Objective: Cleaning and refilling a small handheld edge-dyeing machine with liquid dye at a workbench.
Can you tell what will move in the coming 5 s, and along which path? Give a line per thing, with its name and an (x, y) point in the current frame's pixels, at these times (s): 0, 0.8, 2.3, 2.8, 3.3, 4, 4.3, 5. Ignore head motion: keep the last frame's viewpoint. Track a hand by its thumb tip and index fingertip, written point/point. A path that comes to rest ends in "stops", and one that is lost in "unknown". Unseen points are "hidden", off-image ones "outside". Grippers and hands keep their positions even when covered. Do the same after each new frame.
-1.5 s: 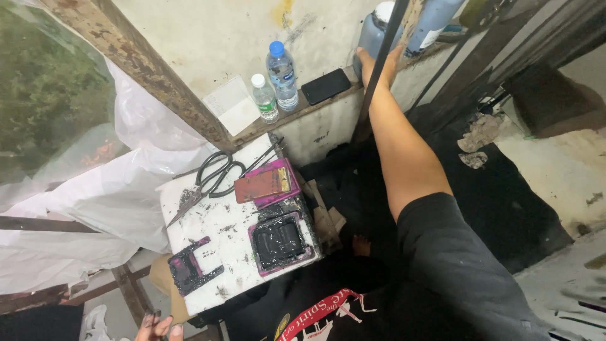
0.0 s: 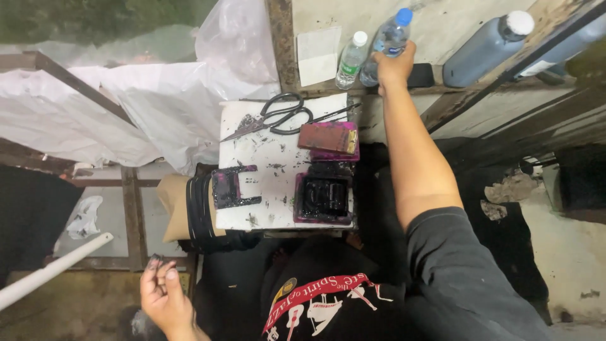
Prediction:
clear water bottle with blue cap: (386, 49) (376, 171) (401, 173) (394, 185) (406, 185) (402, 153) (398, 82) (382, 50)
left hand: (170, 269)/(157, 261) (196, 223)/(188, 211) (196, 231)/(191, 218) (196, 228)/(190, 216) (197, 226)/(190, 213) (198, 220)/(190, 210) (197, 224)/(189, 212) (273, 251)/(261, 228)
right hand: (377, 54)/(396, 44) (387, 193)/(382, 149) (398, 163)/(374, 152) (388, 178)/(370, 173) (407, 199)/(384, 169) (403, 174)/(429, 130) (385, 96)/(420, 64) (373, 56)/(407, 41)

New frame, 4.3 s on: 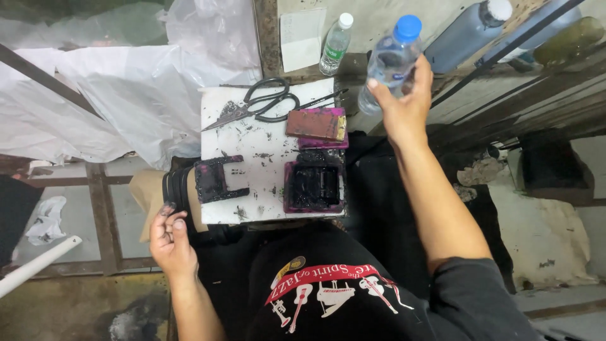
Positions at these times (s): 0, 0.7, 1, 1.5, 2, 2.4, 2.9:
clear water bottle with blue cap: (389, 66) (365, 35) (359, 51) stops
left hand: (178, 221)/(168, 210) (263, 244)/(249, 222) (283, 231)/(271, 205) (286, 229)/(270, 201) (293, 233)/(273, 202) (294, 227)/(277, 204) (287, 218)/(277, 204)
right hand: (371, 82)/(406, 49) (355, 43)/(387, 27) (365, 72)/(383, 59) (331, 218)/(349, 158) (330, 214)/(347, 156) (339, 223)/(353, 158) (341, 161)/(340, 156)

